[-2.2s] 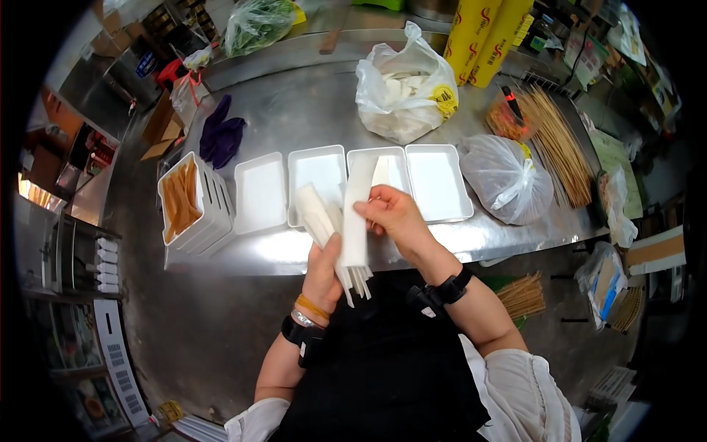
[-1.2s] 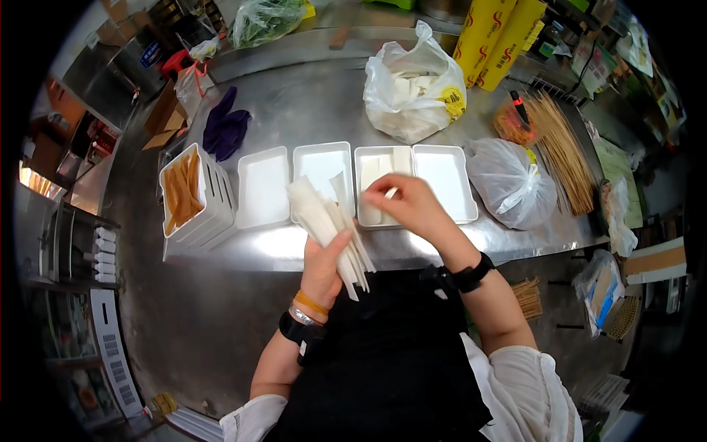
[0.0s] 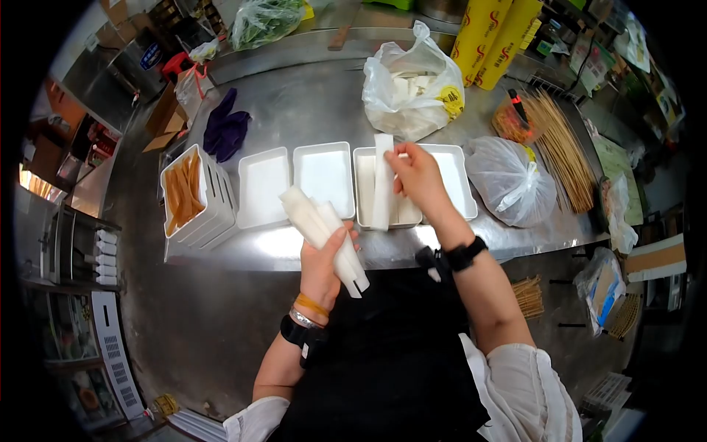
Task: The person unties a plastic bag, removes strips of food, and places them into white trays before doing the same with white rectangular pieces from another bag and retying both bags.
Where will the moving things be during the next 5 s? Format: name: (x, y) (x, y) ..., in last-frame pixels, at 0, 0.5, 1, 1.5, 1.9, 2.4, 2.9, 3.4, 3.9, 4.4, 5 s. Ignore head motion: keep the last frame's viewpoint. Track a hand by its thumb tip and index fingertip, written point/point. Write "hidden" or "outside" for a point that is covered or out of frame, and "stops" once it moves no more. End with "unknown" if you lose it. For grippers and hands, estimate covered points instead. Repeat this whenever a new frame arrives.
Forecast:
bunch of white food strips: (325, 235) (327, 232) (330, 235) (334, 235) (301, 233) (301, 236) (279, 232) (272, 238) (278, 241) (282, 240) (292, 244)
white food strip: hidden hidden hidden hidden (327, 212) (312, 223) (313, 180) (298, 191) (281, 187) stops
white food strip: hidden hidden hidden hidden hidden hidden hidden hidden (319, 179) (300, 183) (300, 183)
left hand: (343, 231)/(336, 218) (348, 230)/(337, 213) (349, 232)/(344, 221) (350, 234)/(343, 216) (323, 229)/(317, 219) (325, 232)/(321, 219) (283, 226)/(280, 212) (273, 234)/(276, 218) (276, 228)/(280, 221) (284, 229)/(282, 217) (294, 232)/(291, 223)
right hand: (386, 155)/(388, 157) (349, 220)/(348, 216) (392, 165)/(398, 168) (347, 222)/(350, 220) (334, 205)/(338, 208) (316, 217)/(323, 218) (324, 166)/(327, 167) (304, 169)/(315, 162) (323, 175)/(328, 167) (284, 216)/(290, 219) (331, 168)/(337, 167)

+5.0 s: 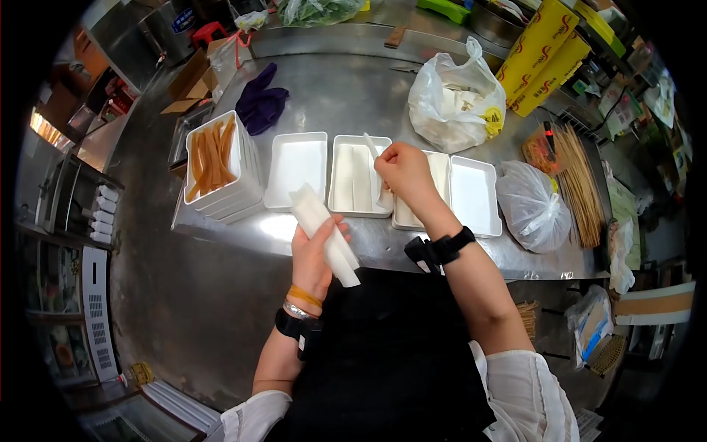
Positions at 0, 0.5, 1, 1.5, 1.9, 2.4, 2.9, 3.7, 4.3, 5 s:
bunch of white food strips: (325, 233) (320, 234) (313, 241) (318, 239) (328, 241) (325, 241) (325, 240) (311, 248) (322, 247) (319, 249)
white food strip: hidden hidden (325, 208) (325, 215) (337, 217) (334, 216) (338, 217) (339, 172) stops
white food strip: hidden hidden hidden hidden hidden hidden hidden (309, 216) (326, 214) (359, 169)
left hand: (331, 221)/(326, 212) (314, 222)/(316, 207) (310, 218)/(312, 207) (323, 221)/(328, 212) (334, 224)/(335, 213) (328, 221)/(332, 215) (328, 218)/(333, 215) (301, 220)/(312, 211) (314, 220)/(322, 211) (309, 221)/(320, 211)
right hand: (377, 163)/(382, 163) (346, 184)/(355, 178) (333, 201)/(332, 202) (323, 212)/(333, 210) (335, 216)/(341, 210) (332, 218)/(344, 212) (339, 220)/(346, 215) (349, 173)/(352, 157) (338, 212)/(336, 207) (356, 172)/(360, 157)

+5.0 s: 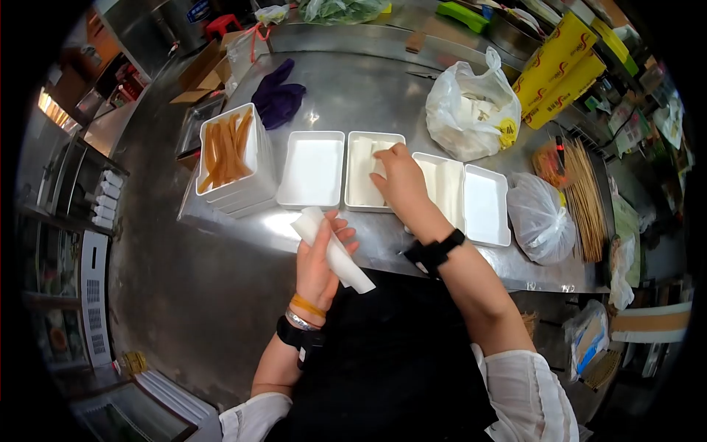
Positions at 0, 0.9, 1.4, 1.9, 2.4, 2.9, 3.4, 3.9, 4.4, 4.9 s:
shallow white tray: (312, 169) (312, 169) (312, 169) (308, 168) (310, 184) stops
white food strip: hidden hidden hidden (326, 161) (295, 185) stops
left hand: (325, 221)/(336, 212) (327, 223)/(343, 223) (312, 215)/(339, 204) (314, 212)/(310, 196) (318, 247)/(325, 236) (321, 250)/(327, 242) (379, 246)/(384, 240) (380, 245)/(387, 237) stops
right hand: (373, 175)/(378, 160) (371, 157)/(371, 157) (345, 237)/(346, 225) (327, 163)/(332, 150) (302, 186)/(304, 170) (304, 183)/(304, 165) (479, 94)/(475, 87) (499, 116)/(487, 98) (496, 119)/(482, 99) (493, 103)/(491, 93)

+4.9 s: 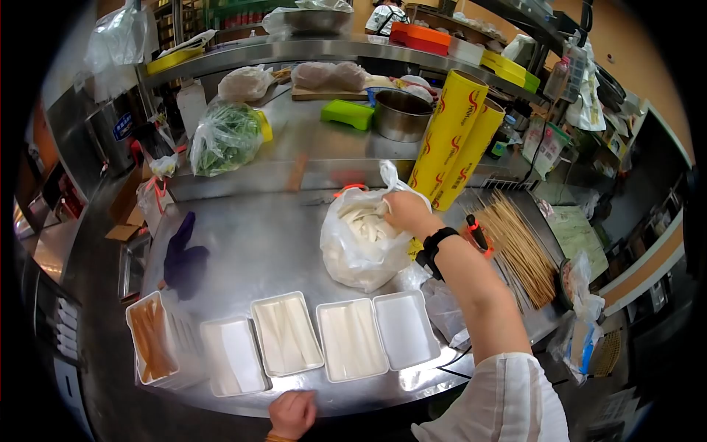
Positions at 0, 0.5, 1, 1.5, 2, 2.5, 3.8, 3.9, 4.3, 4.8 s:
thick bunch of white food strips: hidden (416, 180) (322, 382) (280, 389) (288, 404) (270, 410) (234, 434) (231, 432) stops
white food strip: hidden hidden hidden hidden hidden hidden hidden hidden (248, 421) (245, 353)
left hand: (309, 400)/(313, 395) (308, 400)/(312, 397) (322, 400)/(310, 367) (282, 385)/(279, 371) (306, 409)/(303, 392) (290, 411)/(282, 392) outside/(248, 427) (251, 438)/(243, 423) (242, 426)/(236, 412) (243, 429)/(243, 419)
right hand: (389, 215)/(384, 203) (424, 173)/(426, 168) (312, 383)/(305, 365) (337, 433)/(334, 423) (322, 404)/(328, 403) (303, 409)/(287, 400) (231, 349)/(232, 332) (222, 346)/(220, 328) (247, 415)/(250, 410) (242, 344)/(241, 332)

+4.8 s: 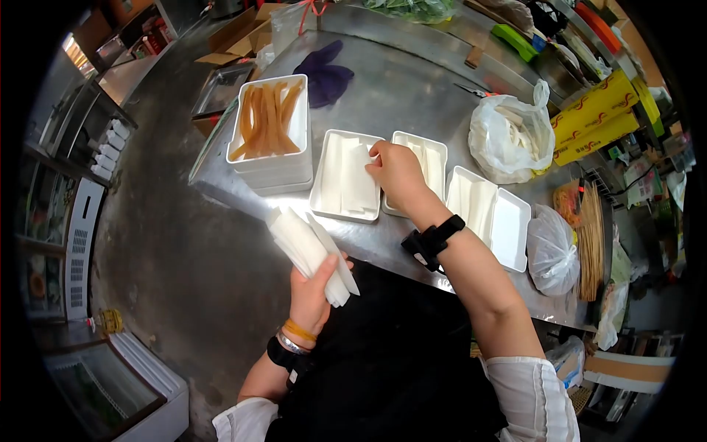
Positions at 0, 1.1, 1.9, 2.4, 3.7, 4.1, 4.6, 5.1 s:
thick bunch of white food strips: (312, 253) (313, 245) (326, 250) (319, 248) (322, 251) (353, 247) (446, 254) (479, 255)
white food strip: hidden hidden (344, 245) (350, 161) (339, 171) (339, 171) hidden hidden
white food strip: hidden hidden hidden hidden hidden (376, 252) (507, 240) (497, 229)
left hand: (333, 256)/(333, 246) (342, 249)/(334, 236) (344, 252)/(346, 233) (332, 245)/(339, 231) (338, 250)/(340, 238) (374, 252)/(377, 238) (462, 257)/(460, 251) (492, 255)/(488, 251)
right hand: (370, 166)/(375, 154) (374, 171)/(378, 151) (350, 236)/(352, 232) (360, 136)/(364, 138) (357, 164)/(362, 161) (391, 240)/(391, 234) (516, 233)/(512, 229) (507, 217)/(512, 214)

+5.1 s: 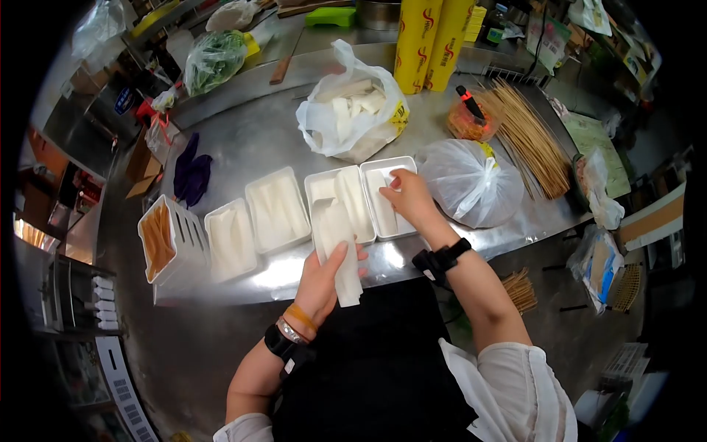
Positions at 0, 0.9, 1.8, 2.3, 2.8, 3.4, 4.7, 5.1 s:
thick bunch of white food strips: (336, 249) (336, 269) (330, 262) (333, 262) (326, 262) (314, 258) stops
white food strip: hidden hidden (344, 270) (384, 230) (413, 194) (407, 195) hidden hidden
white food strip: hidden hidden hidden hidden hidden (342, 257) (380, 196) (373, 192)
left hand: (344, 243)/(352, 237) (343, 260)/(351, 253) (350, 267)/(346, 252) (339, 260)/(345, 252) (328, 258)/(337, 254) (331, 258)/(334, 242) (329, 263)/(327, 253) (323, 262)/(320, 249)
right hand: (384, 185)/(391, 178) (399, 186)/(403, 184) (351, 262)/(356, 255) (396, 207)/(402, 204) (408, 175)/(412, 167) (343, 269)/(346, 250) (385, 196)/(384, 177) (364, 211)/(369, 192)

